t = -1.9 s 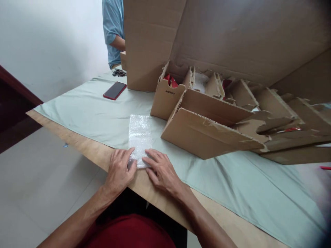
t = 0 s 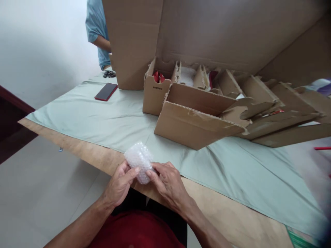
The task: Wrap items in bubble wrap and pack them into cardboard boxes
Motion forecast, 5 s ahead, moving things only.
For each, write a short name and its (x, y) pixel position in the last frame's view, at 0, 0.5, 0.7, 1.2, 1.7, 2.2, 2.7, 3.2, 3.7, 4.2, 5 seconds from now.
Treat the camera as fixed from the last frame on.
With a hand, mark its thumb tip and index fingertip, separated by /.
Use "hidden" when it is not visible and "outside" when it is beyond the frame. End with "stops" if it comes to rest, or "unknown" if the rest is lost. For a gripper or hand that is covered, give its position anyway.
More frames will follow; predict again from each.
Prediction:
small bubble-wrapped bundle: (140, 162) (141, 170) (143, 172) (137, 179) (144, 184) (156, 186) (180, 188) (330, 125) (223, 114) (217, 116) (209, 119)
open cardboard box with snack packets: (199, 117) (199, 117) (199, 117) (199, 117) (199, 117) (199, 117) (199, 117) (198, 118) (196, 123) (199, 120) (190, 120)
left hand: (141, 165)/(143, 158) (140, 173)/(144, 161) (145, 184)/(153, 170) (129, 161)/(142, 163) (138, 175)/(152, 175) (153, 195)/(158, 160) (160, 191)/(173, 191) (180, 119)/(191, 110) (173, 130)/(182, 130) (171, 132)/(183, 128) (176, 125)/(169, 111)
right hand: (147, 169)/(146, 174) (153, 181)/(154, 187) (154, 179)/(155, 191) (152, 185)/(152, 185) (155, 181)/(155, 187) (163, 186)/(162, 179) (184, 199)/(183, 177) (320, 141)/(329, 130) (232, 115)/(233, 119) (206, 118)/(205, 124) (211, 133)/(208, 129)

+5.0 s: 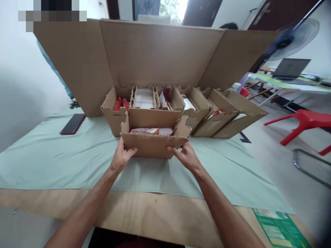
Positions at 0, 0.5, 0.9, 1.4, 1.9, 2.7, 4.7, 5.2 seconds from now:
open cardboard box with snack packets: (154, 134) (136, 157) (166, 176) (112, 160) (80, 159) (88, 121) (92, 114) (92, 114)
left hand: (137, 145)/(132, 131) (117, 187)/(113, 166) (137, 211)/(127, 181) (102, 210)/(79, 191) (102, 218)/(70, 204) (109, 149)/(93, 135) (95, 178)/(98, 172) (94, 179)/(97, 173)
right hand: (168, 144)/(168, 139) (163, 182)/(164, 160) (186, 201)/(187, 199) (134, 169)/(138, 144) (104, 149)/(103, 129) (110, 154)/(106, 143) unknown

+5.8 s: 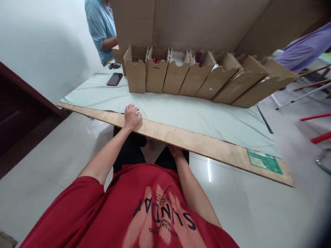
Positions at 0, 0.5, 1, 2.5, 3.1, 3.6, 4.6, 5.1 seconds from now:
smartphone in a red case: (115, 79) (115, 79) (115, 79) (118, 78) (117, 94) (118, 91) (115, 87) (116, 86)
left hand: (138, 114)/(140, 111) (137, 113)/(139, 110) (137, 113)/(139, 110) (125, 82)/(118, 79) (117, 100)/(109, 92) (120, 95)/(113, 89) (119, 93)/(111, 79) (119, 91)/(110, 77)
right hand: (167, 135)/(167, 133) (172, 140)/(171, 138) (171, 142)/(170, 141) (184, 113)/(182, 109) stops

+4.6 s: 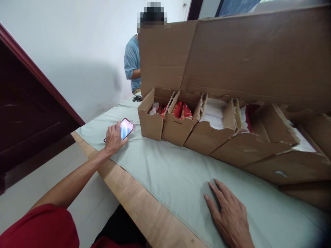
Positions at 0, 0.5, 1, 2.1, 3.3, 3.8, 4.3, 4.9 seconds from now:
smartphone in a red case: (123, 130) (124, 127) (131, 121) (127, 126) stops
left hand: (125, 136)/(119, 121) (127, 133)/(121, 118) (135, 124)/(128, 115) (188, 182)/(192, 170) (187, 184)/(190, 170) (187, 182)/(192, 171) (187, 182)/(192, 171) (206, 191)/(204, 169)
right hand: (208, 194)/(208, 184) (208, 195)/(208, 184) (208, 196)/(207, 185) (203, 200)/(206, 188) outside outside unknown

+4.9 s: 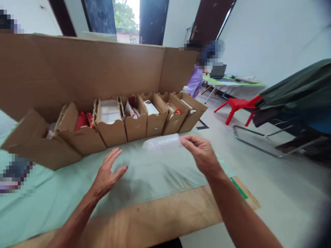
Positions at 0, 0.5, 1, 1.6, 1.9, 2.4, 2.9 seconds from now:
large bubble wrap sheet: (163, 143) (127, 169) (131, 177) (117, 187) (120, 179) (134, 164) (134, 171)
left hand: (124, 166)/(121, 152) (123, 162)/(123, 167) (127, 173)/(131, 168) (124, 169)/(121, 175) (123, 170)/(121, 178) (114, 162)/(114, 165) (122, 173)/(124, 164)
right hand: (180, 137)/(179, 142) (137, 162)/(135, 154) (141, 148)/(140, 155) (120, 183)/(121, 173) (125, 174)/(124, 178) (156, 163)/(153, 162) (151, 159)/(148, 157)

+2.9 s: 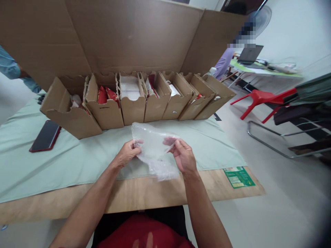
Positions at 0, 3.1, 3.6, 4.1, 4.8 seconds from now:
large bubble wrap sheet: (156, 149) (147, 166) stops
small bubble wrap piece: hidden (192, 113) (162, 159) stops
small bubble wrap piece: hidden hidden (175, 89) (174, 90) (150, 156)
right hand: (175, 140)/(170, 139) (203, 119)/(198, 119) (181, 90)/(180, 94) (171, 90)/(175, 93) (178, 103)/(176, 107)

